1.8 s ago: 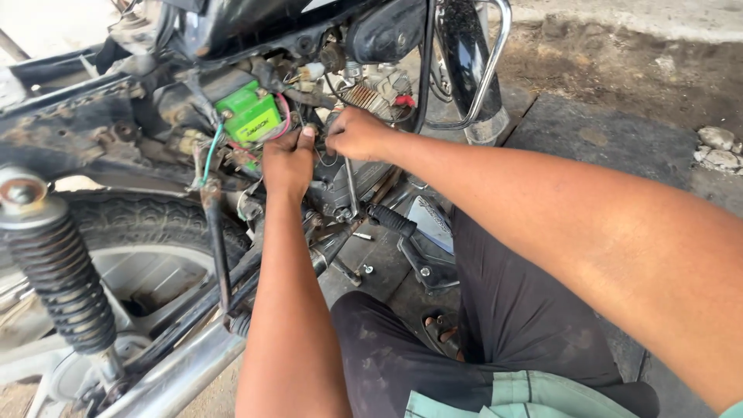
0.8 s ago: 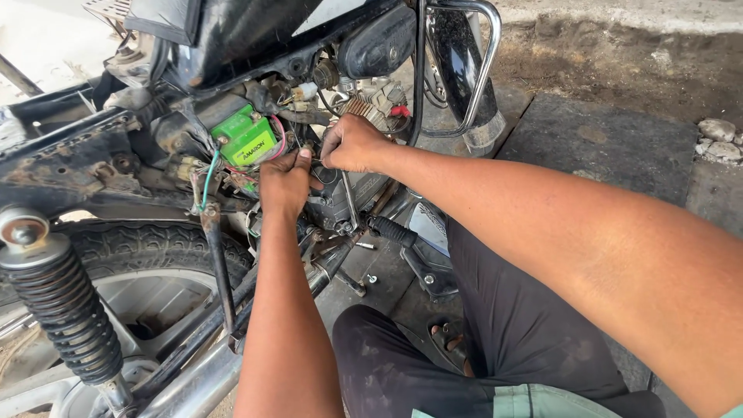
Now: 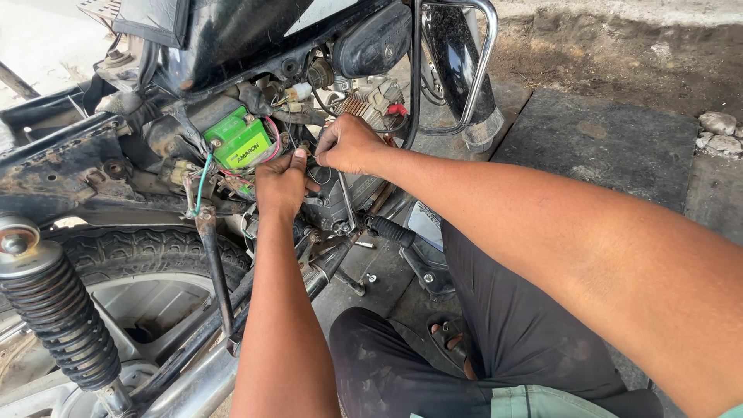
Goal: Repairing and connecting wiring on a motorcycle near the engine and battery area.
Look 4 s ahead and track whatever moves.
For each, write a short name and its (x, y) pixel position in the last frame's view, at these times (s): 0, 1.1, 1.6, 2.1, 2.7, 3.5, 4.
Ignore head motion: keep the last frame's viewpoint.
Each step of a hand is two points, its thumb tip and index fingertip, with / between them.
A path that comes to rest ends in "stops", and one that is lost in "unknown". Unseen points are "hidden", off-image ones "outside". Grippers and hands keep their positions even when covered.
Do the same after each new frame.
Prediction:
thin black wire: (318, 178) (303, 189) (318, 183) (313, 169) (311, 177) stops
small plastic wiring connector: (309, 157) (294, 165) (306, 161) stops
left hand: (304, 148)/(313, 158) (296, 157)/(300, 165) (302, 157)/(310, 166) (295, 148)/(304, 155) (294, 150)/(307, 156) (296, 151)/(307, 157) (296, 153)/(298, 155)
right hand: (320, 161)/(319, 157) (310, 174)/(309, 173) (311, 162)/(315, 162) (314, 160)/(314, 157) (308, 160)/(307, 162) stops

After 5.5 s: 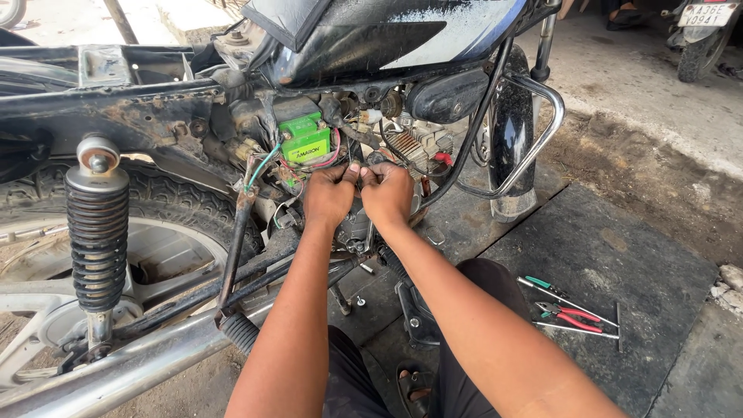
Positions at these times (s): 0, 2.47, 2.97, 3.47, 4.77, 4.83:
thin black wire: (359, 182) (361, 282) (361, 282) (361, 282) hidden hidden

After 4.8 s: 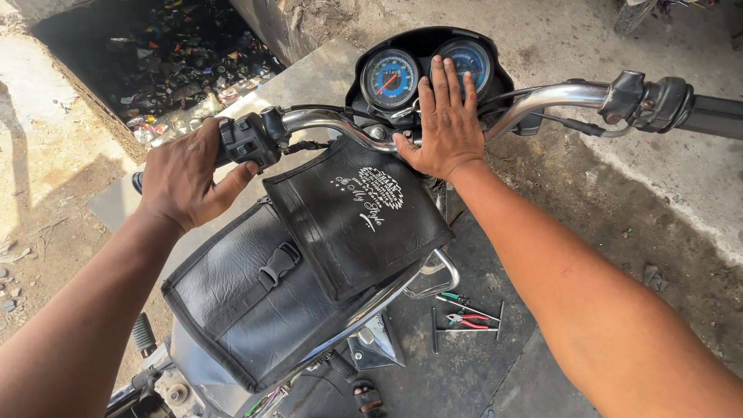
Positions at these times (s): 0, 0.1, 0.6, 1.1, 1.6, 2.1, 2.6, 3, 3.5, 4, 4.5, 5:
left hand: (256, 165)/(216, 159) (256, 166)/(216, 160) (257, 150)/(221, 162) (260, 153)/(222, 158) (246, 147)/(216, 166) (247, 152)/(231, 155) (251, 161)/(212, 166) (247, 145)/(223, 168) (245, 130)/(217, 168) (251, 132)/(212, 170) (246, 126)/(206, 163) (238, 119)/(204, 147)
right hand: (396, 136)/(426, 77) (397, 136)/(426, 78) (395, 136)/(426, 78) (396, 137)/(427, 79) (395, 136)/(425, 79) (396, 134)/(426, 78) (394, 135)/(425, 78) (394, 136)/(424, 77) (398, 132)/(428, 69) (474, 125)/(527, 66) (525, 120)/(519, 103) (488, 98)/(499, 96)

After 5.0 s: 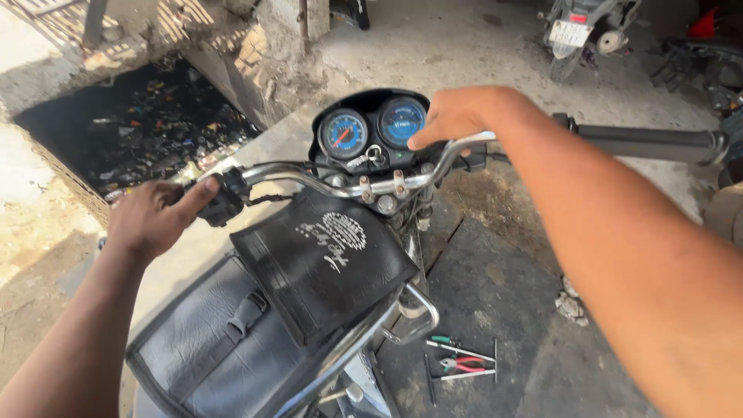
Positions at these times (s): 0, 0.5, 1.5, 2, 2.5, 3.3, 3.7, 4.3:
left hand: (212, 188)/(182, 215) (221, 212)/(192, 224) (217, 186)/(193, 217) outside outside outside outside outside
right hand: (419, 154)/(431, 153) (433, 154)/(439, 157) (433, 160)/(434, 156) outside outside (295, 416)/(291, 413) (284, 396)/(285, 399) (280, 397)/(285, 401)

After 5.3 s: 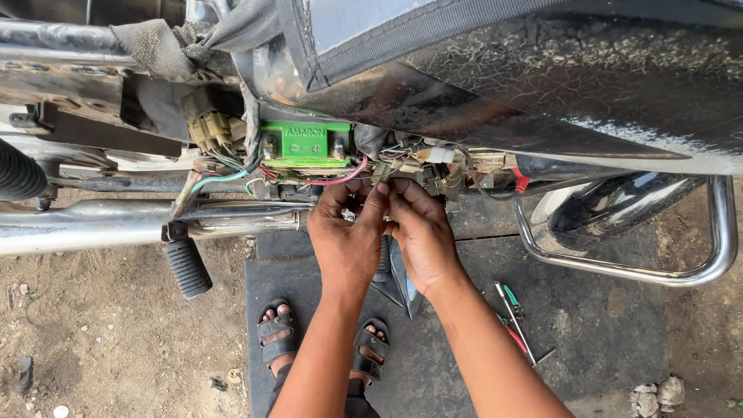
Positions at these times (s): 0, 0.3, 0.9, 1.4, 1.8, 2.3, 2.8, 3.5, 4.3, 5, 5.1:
thin black wire: (385, 203) (325, 255) (330, 277) (335, 294) (338, 307) (337, 301) (345, 302) (340, 303) (328, 300) (335, 299) (335, 298)
small plastic wiring connector: (382, 173) (387, 177) (386, 178) (392, 195) (390, 200) (394, 203) (388, 208) (394, 200) stops
left hand: (381, 187)/(375, 189) (381, 196)/(368, 189) (378, 184)/(373, 190) (384, 192)/(394, 176) (372, 193)/(403, 187) (399, 202)/(399, 184) (387, 207)/(392, 189) (391, 202)/(397, 182) (392, 205)/(401, 186) (399, 212)/(401, 195) (397, 213)/(401, 196)
right hand: (392, 193)/(379, 188) (388, 205)/(379, 189) (389, 201)/(383, 204) (391, 206)/(384, 212) (397, 207)/(388, 212) (403, 202)/(389, 212) (413, 234)/(404, 223) (417, 216)/(412, 197) (412, 208)/(410, 212) (404, 214)/(400, 210) (403, 215)/(401, 209)

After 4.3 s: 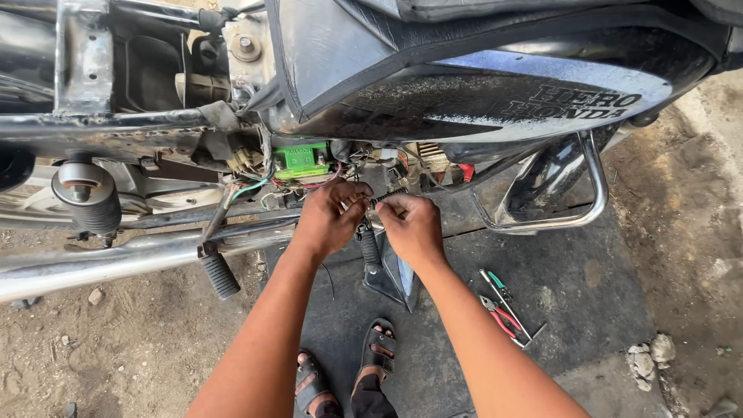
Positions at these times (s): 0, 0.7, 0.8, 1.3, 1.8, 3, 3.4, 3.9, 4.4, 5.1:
right hand: (379, 205)/(380, 208) (375, 211)/(372, 210) (375, 212)/(374, 209) (372, 215)/(374, 209) (370, 205)/(371, 200) (369, 203)/(372, 202) (370, 204)/(369, 200) (367, 204)/(367, 201) (363, 210)/(363, 207) (395, 204)/(394, 193)

